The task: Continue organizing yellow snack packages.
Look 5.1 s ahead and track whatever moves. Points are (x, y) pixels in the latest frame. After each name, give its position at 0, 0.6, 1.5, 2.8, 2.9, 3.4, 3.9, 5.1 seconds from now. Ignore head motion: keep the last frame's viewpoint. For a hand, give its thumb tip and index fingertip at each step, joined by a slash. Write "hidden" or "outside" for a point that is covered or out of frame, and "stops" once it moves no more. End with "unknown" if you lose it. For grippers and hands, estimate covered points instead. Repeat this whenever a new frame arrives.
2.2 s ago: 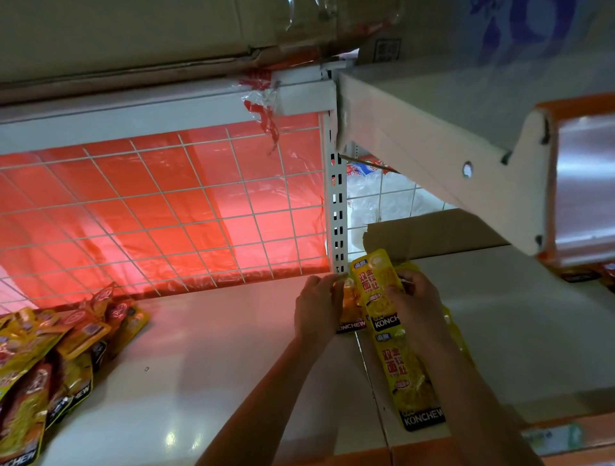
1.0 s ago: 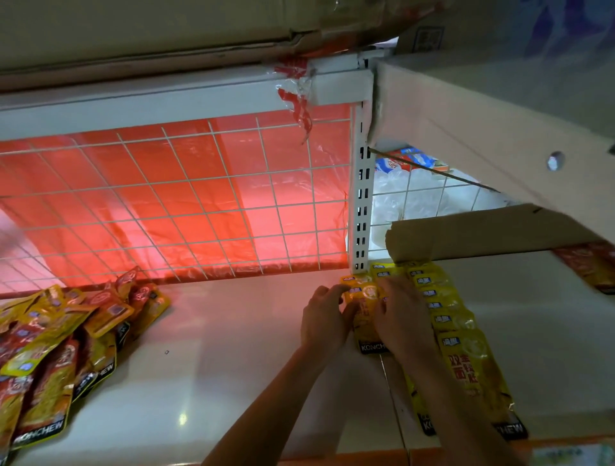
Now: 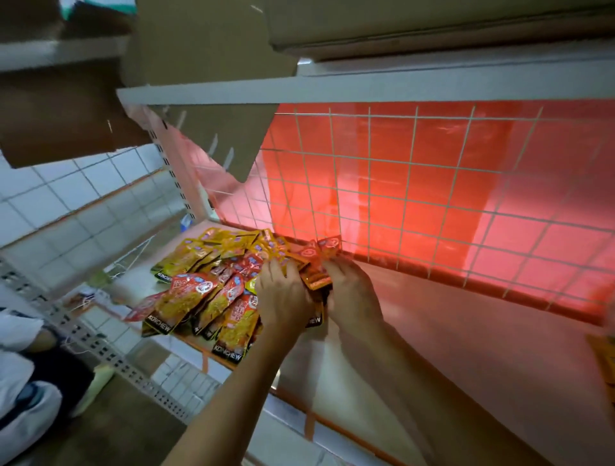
yellow snack packet: (315, 276) (320, 268) (575, 386) outside stops
red snack packet: hidden (338, 275) outside outside outside outside outside outside
left hand: (299, 285)/(290, 270) (313, 275)/(318, 260) (564, 357)/(575, 363) outside outside/(606, 395) outside outside outside
right hand: (330, 289)/(322, 257) (350, 272)/(337, 265) outside outside outside outside outside outside

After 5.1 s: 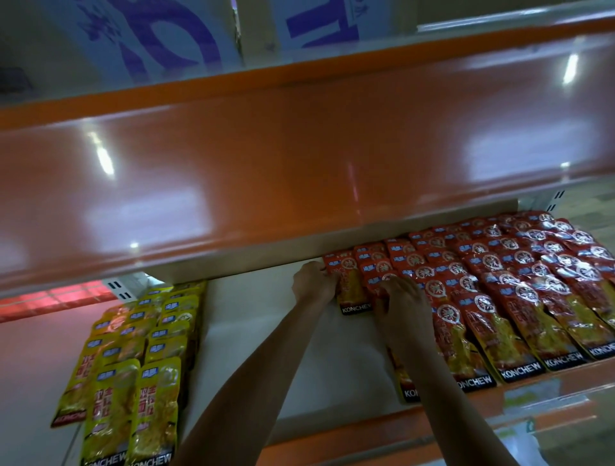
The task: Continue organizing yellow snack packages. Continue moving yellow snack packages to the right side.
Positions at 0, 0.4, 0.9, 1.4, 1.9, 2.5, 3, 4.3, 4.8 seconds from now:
red snack packet: (349, 282) (341, 270) stops
red snack packet: outside outside outside outside outside outside outside (185, 316) (318, 304)
red snack packet: outside outside outside outside outside outside outside (218, 313) (356, 291)
left hand: (336, 269)/(331, 271) (317, 280)/(310, 267) (170, 325)/(171, 307) outside outside outside outside (181, 313)/(179, 317) (306, 304)/(306, 302)
right hand: (382, 295)/(379, 279) (341, 296)/(339, 278) (181, 334)/(181, 309) outside outside outside outside (223, 310)/(242, 298) (363, 293)/(367, 285)

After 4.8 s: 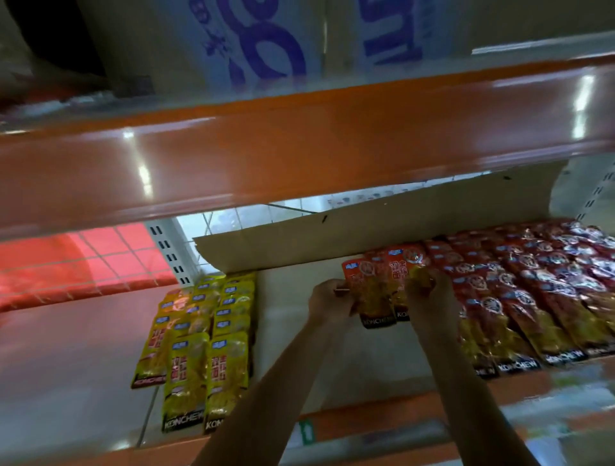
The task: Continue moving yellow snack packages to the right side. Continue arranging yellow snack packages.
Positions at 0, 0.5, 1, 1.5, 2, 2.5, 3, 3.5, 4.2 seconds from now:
red snack packet: (368, 292) (395, 290) (398, 293) (391, 272) stops
red snack packet: (407, 279) (443, 280) (436, 283) (407, 305) (412, 309) (404, 303) stops
left hand: (357, 292)/(359, 289) (390, 286)/(383, 281) (391, 275)/(385, 269) (390, 285)/(375, 281) (407, 294)/(382, 290) (346, 287)/(336, 272) (183, 319)/(178, 303) outside outside
right hand: (413, 282)/(415, 276) (450, 283)/(460, 266) (437, 286)/(447, 266) (436, 293)/(434, 277) (429, 297)/(430, 280) (356, 299)/(355, 277) (196, 332)/(192, 307) outside outside

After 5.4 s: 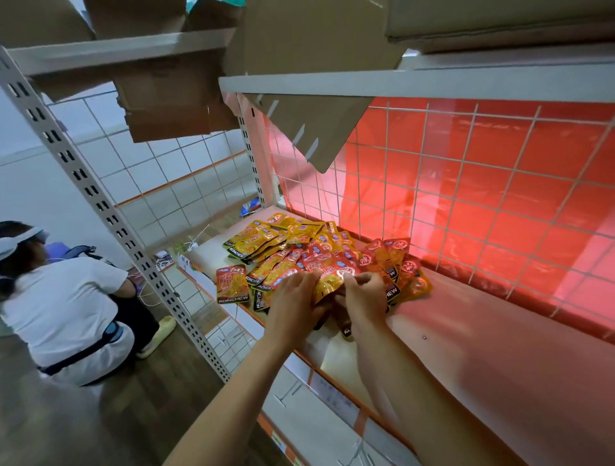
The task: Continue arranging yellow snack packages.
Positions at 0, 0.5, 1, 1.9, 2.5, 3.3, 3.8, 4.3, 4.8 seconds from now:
red snack packet: (300, 281) (383, 263) (580, 337) hidden hidden hidden hidden hidden hidden
red snack packet: (334, 277) (418, 283) outside hidden hidden hidden hidden hidden hidden
left hand: (329, 301)/(317, 271) (423, 311)/(392, 272) outside/(569, 338) unknown
right hand: (347, 274)/(352, 277) (434, 299)/(440, 295) outside unknown

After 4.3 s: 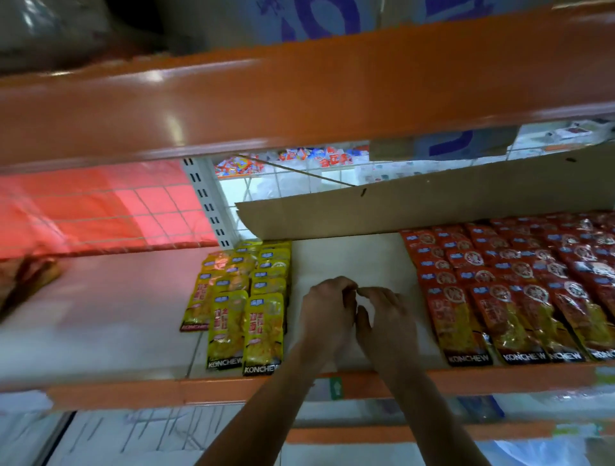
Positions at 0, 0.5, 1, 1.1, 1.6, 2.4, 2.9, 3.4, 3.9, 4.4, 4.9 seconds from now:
red snack packet: outside outside outside outside outside outside (54, 322) (201, 319) (347, 328) (419, 286) (444, 255)
red snack packet: outside outside outside outside outside outside outside (147, 301) (300, 298) (365, 267) (386, 250)
left hand: (348, 290)/(357, 285) (140, 318)/(142, 302) outside outside outside outside outside (135, 338)/(132, 309) (301, 316)/(297, 300) (357, 276)/(353, 239) (389, 262)/(381, 251)
right hand: (361, 313)/(359, 293) (155, 330)/(151, 310) outside/(1, 336) outside outside outside outside/(7, 310) (164, 324)/(174, 306) (339, 324)/(347, 307) (404, 295)/(427, 277) (449, 265)/(469, 227)

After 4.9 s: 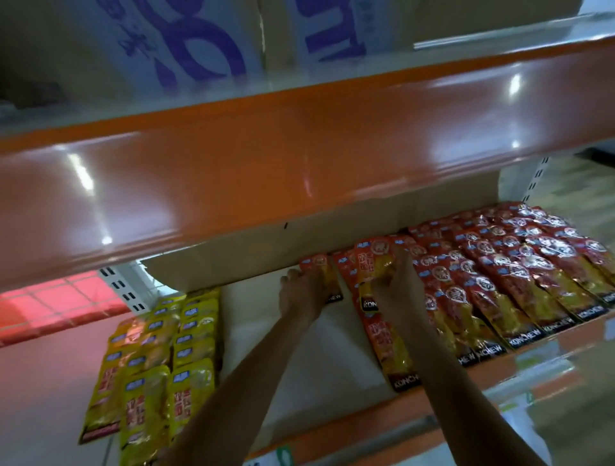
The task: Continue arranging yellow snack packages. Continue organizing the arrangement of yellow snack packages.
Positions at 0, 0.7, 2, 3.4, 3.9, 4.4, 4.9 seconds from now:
red snack packet: (375, 273) (366, 267) (335, 285) hidden hidden hidden hidden
red snack packet: (322, 277) (332, 272) (322, 258) hidden hidden hidden hidden
left hand: (326, 290)/(316, 279) (331, 265)/(323, 255) (336, 285)/(323, 278) outside outside outside outside
right hand: (379, 286)/(390, 244) (367, 278)/(372, 257) (347, 295)/(344, 274) outside outside outside outside

